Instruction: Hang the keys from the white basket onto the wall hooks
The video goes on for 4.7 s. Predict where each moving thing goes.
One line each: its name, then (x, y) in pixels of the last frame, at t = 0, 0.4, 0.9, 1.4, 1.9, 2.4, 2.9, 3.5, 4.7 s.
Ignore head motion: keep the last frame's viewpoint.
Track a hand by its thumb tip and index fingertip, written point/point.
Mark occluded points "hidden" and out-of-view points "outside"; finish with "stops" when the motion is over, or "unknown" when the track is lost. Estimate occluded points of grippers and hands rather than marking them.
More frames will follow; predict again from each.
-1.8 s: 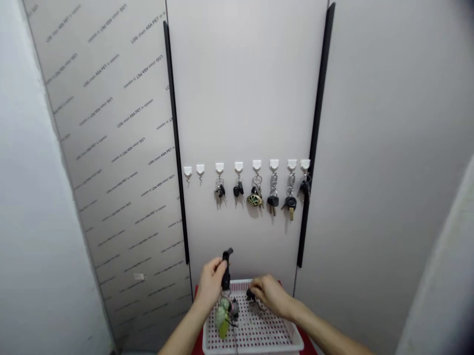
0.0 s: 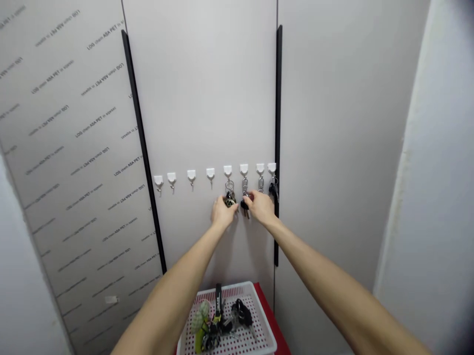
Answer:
keys with brass ornament: (230, 197) (224, 177) (241, 274) (239, 342) stops
dark keys with silver clip: (245, 202) (245, 167) (247, 306) hidden hidden hidden hidden hidden hidden
black and brass keys with silver clip: (261, 187) (261, 187) (261, 187) (264, 202) (270, 169) (245, 291) hidden hidden hidden
keys with round black fob: (273, 190) (273, 190) (273, 190) (275, 188) (275, 164) (252, 277) hidden hidden (259, 239)
left hand: (236, 205)/(228, 199) (224, 164)/(224, 164) (245, 265)/(246, 262) (269, 211)/(259, 203) (265, 168)/(265, 166) (248, 294)/(253, 290) (216, 222)/(225, 247) (215, 246)/(223, 273) (261, 243)/(259, 236)
right hand: (247, 195)/(248, 195) (252, 157)/(249, 162) (247, 291)/(244, 298) (276, 192)/(279, 184) (279, 168)/(277, 165) (256, 280)/(252, 279) (245, 221)/(245, 245) (235, 241)/(240, 267) (259, 229)/(260, 232)

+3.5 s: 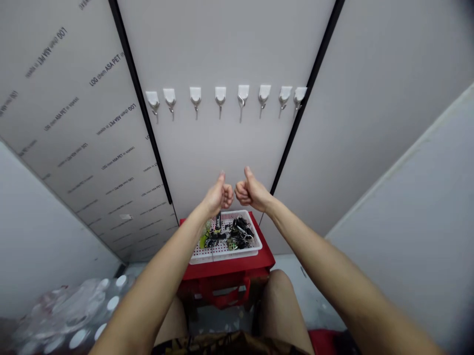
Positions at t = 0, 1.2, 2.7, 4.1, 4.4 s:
keys with round black fob: hidden (267, 172) (293, 124) stops
left hand: (223, 174)/(230, 197) (272, 174)/(269, 169) (230, 237)/(234, 228) (273, 139)/(271, 131) (261, 160)/(260, 152)
right hand: (245, 170)/(247, 193) (272, 160)/(272, 164) (242, 231)/(244, 230) (287, 106)/(288, 100) (285, 115)/(286, 106)

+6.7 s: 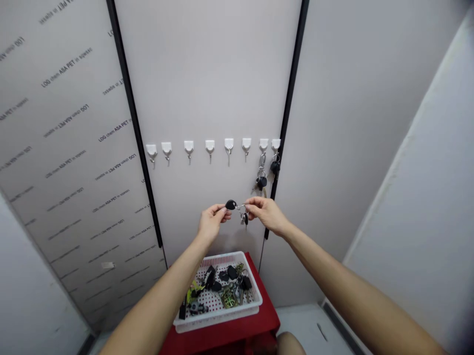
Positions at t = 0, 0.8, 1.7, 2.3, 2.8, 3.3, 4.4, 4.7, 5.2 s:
black and silver keys on small ring: (238, 210) (248, 174) (246, 169) stops
keys with brass ornament: (230, 297) (230, 297) (230, 297) (230, 297) (225, 264) (227, 204) (229, 174) stops
dark keys with silver clip: (244, 283) (244, 283) (244, 283) (244, 283) (244, 283) (244, 283) (244, 283) (229, 287) (228, 269)
left hand: (227, 209)/(229, 208) (242, 179)/(245, 169) (222, 285)/(226, 274) (226, 287)/(228, 284) (224, 250)/(226, 246) (217, 207)/(222, 200) (224, 288)/(230, 281) (223, 293)/(228, 283) (231, 280)/(230, 260)
right hand: (246, 208)/(243, 207) (250, 161)/(252, 162) (239, 279)/(233, 274) (240, 282)/(237, 284) (232, 263)/(227, 269) (232, 185)/(231, 187) (240, 279)/(237, 276) (234, 291)/(230, 286) (232, 259)/(234, 261)

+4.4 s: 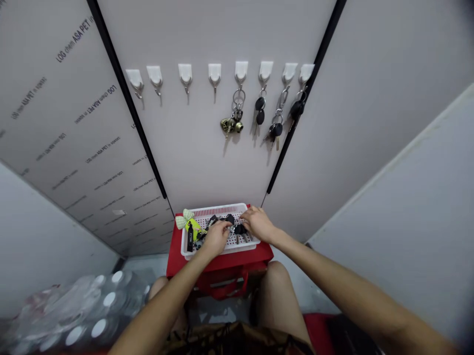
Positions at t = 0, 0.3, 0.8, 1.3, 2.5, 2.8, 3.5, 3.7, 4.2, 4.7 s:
pair of black-headed keys: (226, 221) (226, 221) (226, 221) (226, 221) (226, 221) (220, 223) (218, 200) (208, 186) (183, 133) (182, 111)
dark keys with silver clip: (239, 230) (234, 230) (235, 215) (218, 131) (211, 125) stops
left hand: (227, 231)/(233, 226) (227, 235)/(231, 228) (235, 225)/(234, 209) (220, 137)/(216, 133) (212, 209)/(214, 198) (206, 224)/(210, 214) (215, 198)/(218, 192) (204, 182)/(209, 181) (182, 132)/(187, 123) (174, 109)/(177, 102)
right hand: (243, 224)/(240, 223) (237, 234)/(233, 230) (236, 208)/(238, 210) (218, 114)/(223, 119) (224, 208)/(220, 209) (226, 222)/(225, 223) (216, 190)/(215, 195) (209, 177)/(207, 181) (191, 120)/(192, 126) (187, 92)/(185, 96)

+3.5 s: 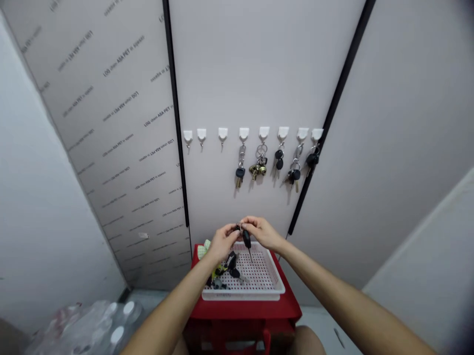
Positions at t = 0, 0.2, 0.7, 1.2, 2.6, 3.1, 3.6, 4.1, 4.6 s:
bunch of several black-headed keys: (234, 270) (234, 270) (234, 270) (234, 270) (245, 254) (234, 236) (224, 211) (195, 159) (200, 158)
pair of black-headed keys: (244, 236) (237, 222) (222, 177) (219, 159) stops
left hand: (240, 232)/(243, 228) (232, 217)/(236, 216) (220, 176)/(224, 168) (212, 157)/(215, 151) (228, 257)/(233, 249) (224, 236)/(226, 231) (216, 216)/(216, 200) (199, 161)/(198, 154) (195, 161)/(195, 159)
right hand: (242, 225)/(240, 230) (237, 213)/(235, 216) (227, 167)/(227, 171) (224, 146)/(222, 148) (249, 249)/(247, 250) (237, 234)/(235, 231) (225, 205)/(222, 206) (197, 153)/(198, 152) (204, 147)/(200, 147)

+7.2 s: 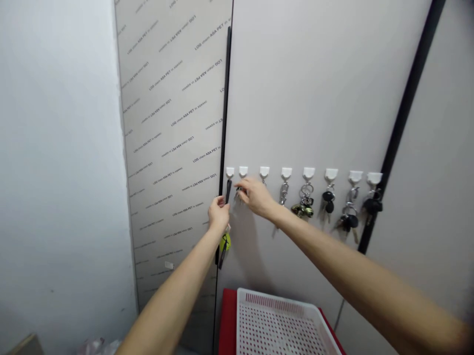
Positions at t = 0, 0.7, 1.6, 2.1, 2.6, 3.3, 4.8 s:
keychain with green tag and black strap: (225, 233) (256, 241) (225, 209) (238, 218) (254, 288) (262, 339) (262, 339)
bunch of several black-headed keys: (240, 191) (240, 191) (241, 179) (245, 172) (279, 272) (286, 335) (286, 335)
black and silver keys on small ring: (328, 201) (328, 201) (328, 201) (328, 201) (328, 201) (328, 201) (331, 191)
pair of black-headed keys: (264, 199) (264, 199) (264, 199) (264, 199) (264, 199) (270, 195) (323, 336)
keys with brass ornament: (304, 206) (304, 206) (304, 206) (304, 206) (304, 206) (304, 206) (321, 203)
dark keys with silver clip: (282, 202) (282, 202) (282, 202) (282, 202) (282, 202) (288, 207) (348, 336)
left hand: (230, 205)/(227, 199) (334, 228)/(301, 183) (222, 178)/(226, 181) (236, 185)/(237, 188) (257, 239)/(258, 242) (270, 205)/(262, 197) (314, 189)/(313, 193)
right hand: (239, 193)/(234, 191) (330, 225)/(346, 186) (244, 180)/(243, 180) (250, 174)/(248, 178) (287, 269)/(287, 278) (285, 202)/(286, 198) (351, 181)/(341, 187)

